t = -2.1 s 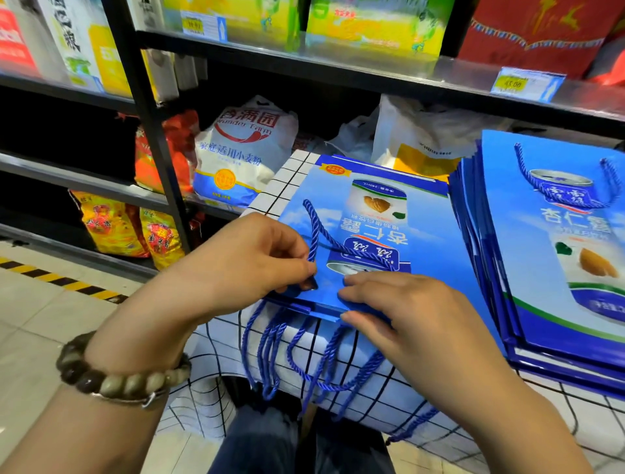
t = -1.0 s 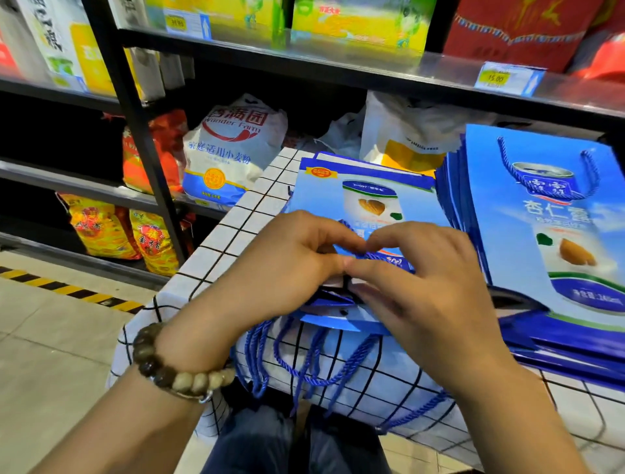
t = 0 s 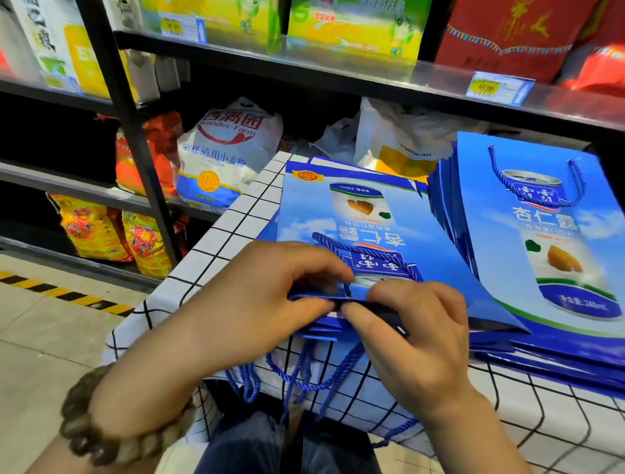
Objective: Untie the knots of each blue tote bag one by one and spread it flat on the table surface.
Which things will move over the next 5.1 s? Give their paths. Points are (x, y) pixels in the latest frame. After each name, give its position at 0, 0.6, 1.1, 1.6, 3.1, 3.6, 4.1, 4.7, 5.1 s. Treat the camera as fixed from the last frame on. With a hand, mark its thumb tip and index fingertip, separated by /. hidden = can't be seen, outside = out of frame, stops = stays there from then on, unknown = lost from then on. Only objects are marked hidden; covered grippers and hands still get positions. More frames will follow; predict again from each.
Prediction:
blue paper tote bag with rope handles: (369, 239) (375, 242) (356, 212) (344, 216) (329, 233) (325, 234) (336, 231) (330, 238) (321, 232)
left hand: (349, 305)/(360, 288) (346, 272)/(349, 267) (238, 179)/(246, 167) (348, 234)/(350, 221) (336, 236)/(351, 211) (332, 271)/(332, 269) (356, 223)/(328, 237) (390, 208)/(365, 238) (408, 256)/(387, 223)
right hand: (337, 306)/(345, 316) (342, 308)/(357, 275) (393, 235)/(385, 209) (408, 236)/(413, 229) (329, 293)/(334, 279) (333, 294)/(335, 275) (345, 268)/(367, 293) (394, 217)/(383, 224) (384, 262)/(391, 249)

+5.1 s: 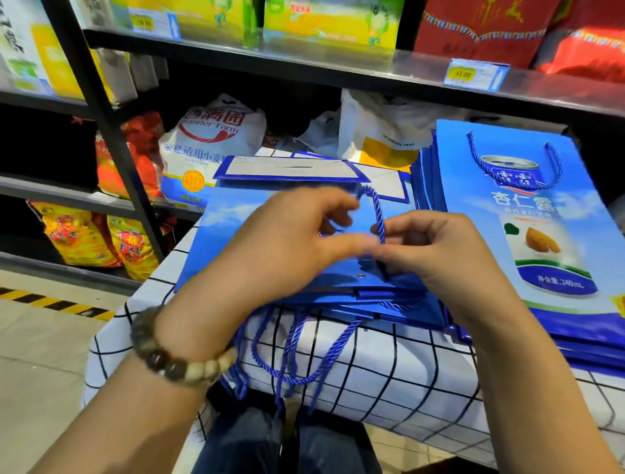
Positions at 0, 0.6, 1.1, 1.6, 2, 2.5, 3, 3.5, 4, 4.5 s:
blue paper tote bag with rope handles: (298, 225) (295, 223) (297, 218) (302, 216) (307, 219) (309, 218) (330, 222) (317, 218) (310, 197) (540, 147)
left hand: (384, 244)/(364, 213) (347, 295)/(342, 285) (338, 256)/(328, 262) (347, 269)/(349, 267) (339, 263)/(342, 266) (361, 247)/(349, 234) (312, 185)/(317, 176) (224, 175)/(209, 210) (223, 174)/(216, 118) (451, 151)/(440, 106)
right hand: (362, 252)/(368, 238) (347, 259)/(358, 246) (368, 280)/(347, 257) (364, 263)/(338, 235) (351, 263)/(338, 249) (360, 280)/(361, 278) (364, 287)/(360, 259) (359, 288)/(346, 263) (387, 222)/(395, 198) (612, 159)/(608, 138)

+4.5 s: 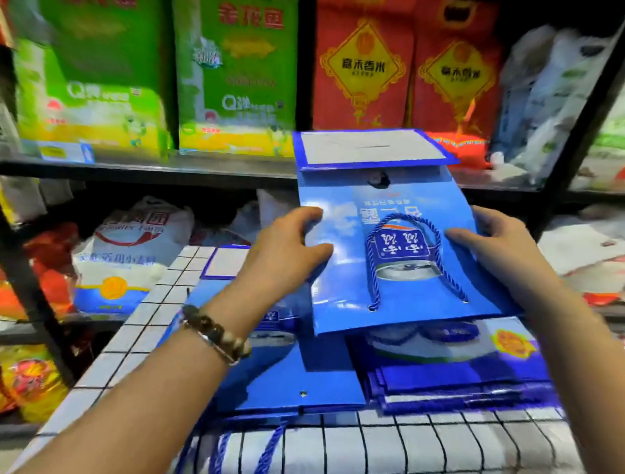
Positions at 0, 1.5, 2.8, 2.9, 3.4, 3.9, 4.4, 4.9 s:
blue paper tote bag with rope handles: (395, 235) (422, 291) stops
blue paper tote bag with rope handles: (269, 337) (269, 337) (244, 339) (247, 337) (239, 333) (238, 337) (240, 341) (244, 335)
left hand: (334, 244)/(322, 209) (326, 320)/(330, 300) (254, 294)/(226, 336) (248, 296)/(232, 323) (285, 363)/(271, 379) (270, 366)/(261, 376) (289, 378)/(289, 371) (302, 364)/(322, 352)
right hand: (448, 233)/(441, 219) (382, 269)/(373, 258) (276, 333)/(239, 392) (263, 362)/(242, 404) (281, 286)/(265, 296) (306, 355)/(318, 346) (292, 410)/(289, 409) (312, 374)/(312, 371)

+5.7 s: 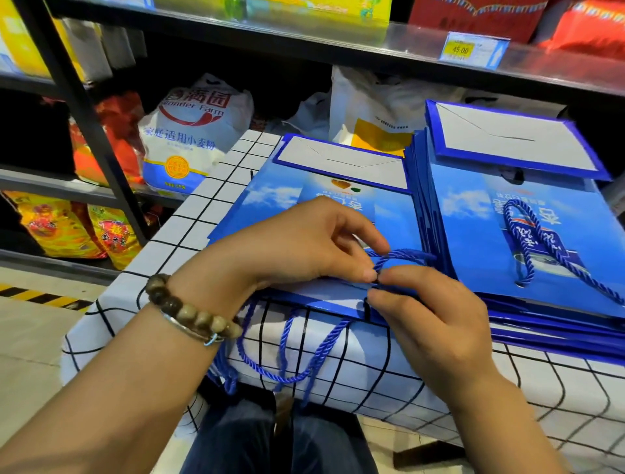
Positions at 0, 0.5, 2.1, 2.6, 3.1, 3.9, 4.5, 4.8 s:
blue paper tote bag with rope handles: (327, 217) (330, 219) (315, 177) (343, 207) (351, 212) (561, 172) (523, 201) (508, 203)
left hand: (373, 281)/(390, 257) (376, 280)/(403, 270) (248, 222)/(250, 194) (333, 290)/(330, 331) (294, 202)/(255, 206) (482, 162)/(465, 169) (515, 200)/(493, 160) (496, 219)/(472, 184)
right hand: (371, 294)/(367, 294) (393, 288)/(388, 295) (369, 215)/(355, 201) (366, 201)/(385, 229) (422, 226)/(456, 245) outside (527, 197)/(543, 174) (497, 224)/(515, 196)

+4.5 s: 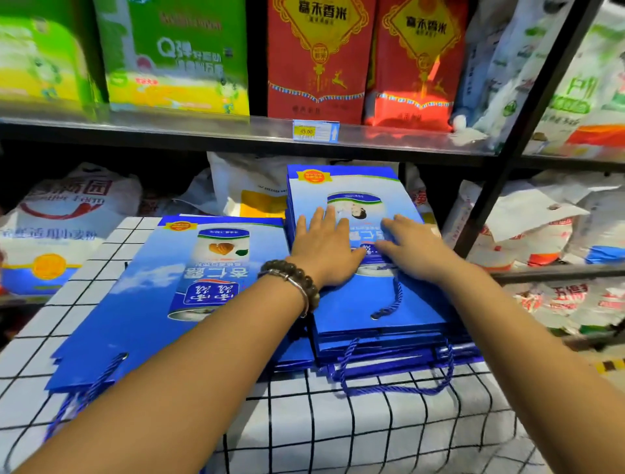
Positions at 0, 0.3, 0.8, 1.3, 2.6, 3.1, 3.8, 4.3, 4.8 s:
blue paper tote bag with rope handles: (210, 283) (210, 283) (210, 283) (210, 283) (177, 302) (187, 301) stops
left hand: (362, 245)/(343, 215) (358, 262)/(337, 234) (299, 282)/(298, 255) (128, 419)/(129, 389) (223, 353)/(191, 380) (225, 344)/(207, 331) (187, 403)/(199, 380) (180, 382)/(183, 383) (181, 375)/(175, 367)
right hand: (375, 240)/(383, 218) (362, 264)/(373, 237) (330, 237)/(337, 191) (182, 386)/(176, 331) (184, 256)/(182, 286) (240, 332)/(236, 311) (221, 359)/(222, 370) (226, 350)/(227, 359) (229, 356)/(228, 364)

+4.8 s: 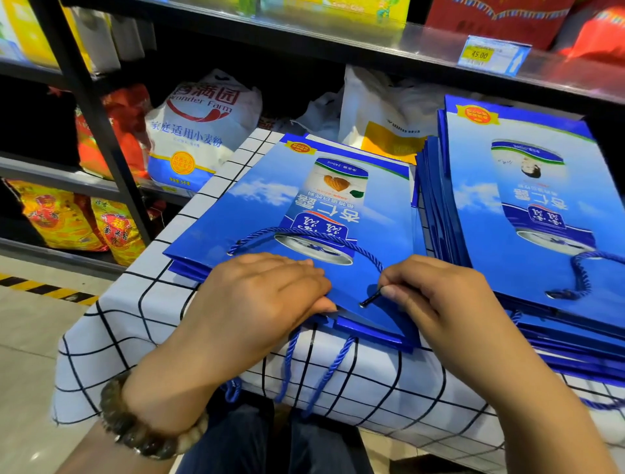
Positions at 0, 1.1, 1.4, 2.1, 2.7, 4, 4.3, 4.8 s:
blue paper tote bag with rope handles: (317, 225) (314, 229) (315, 230) (317, 217) (316, 215) (320, 206) (315, 193) (356, 100)
left hand: (332, 293)/(318, 282) (321, 296)/(329, 292) (320, 295)/(329, 289) (356, 271)/(331, 277) (343, 322)/(335, 330) (387, 305)/(382, 245) (370, 219)/(375, 197) (249, 129)/(273, 85)
right hand: (379, 290)/(370, 297) (362, 298)/(356, 305) (371, 294)/(360, 290) (379, 290)/(355, 281) (384, 287)/(372, 279) (391, 272)/(382, 267) (419, 236)/(450, 236) (305, 223)/(319, 135)

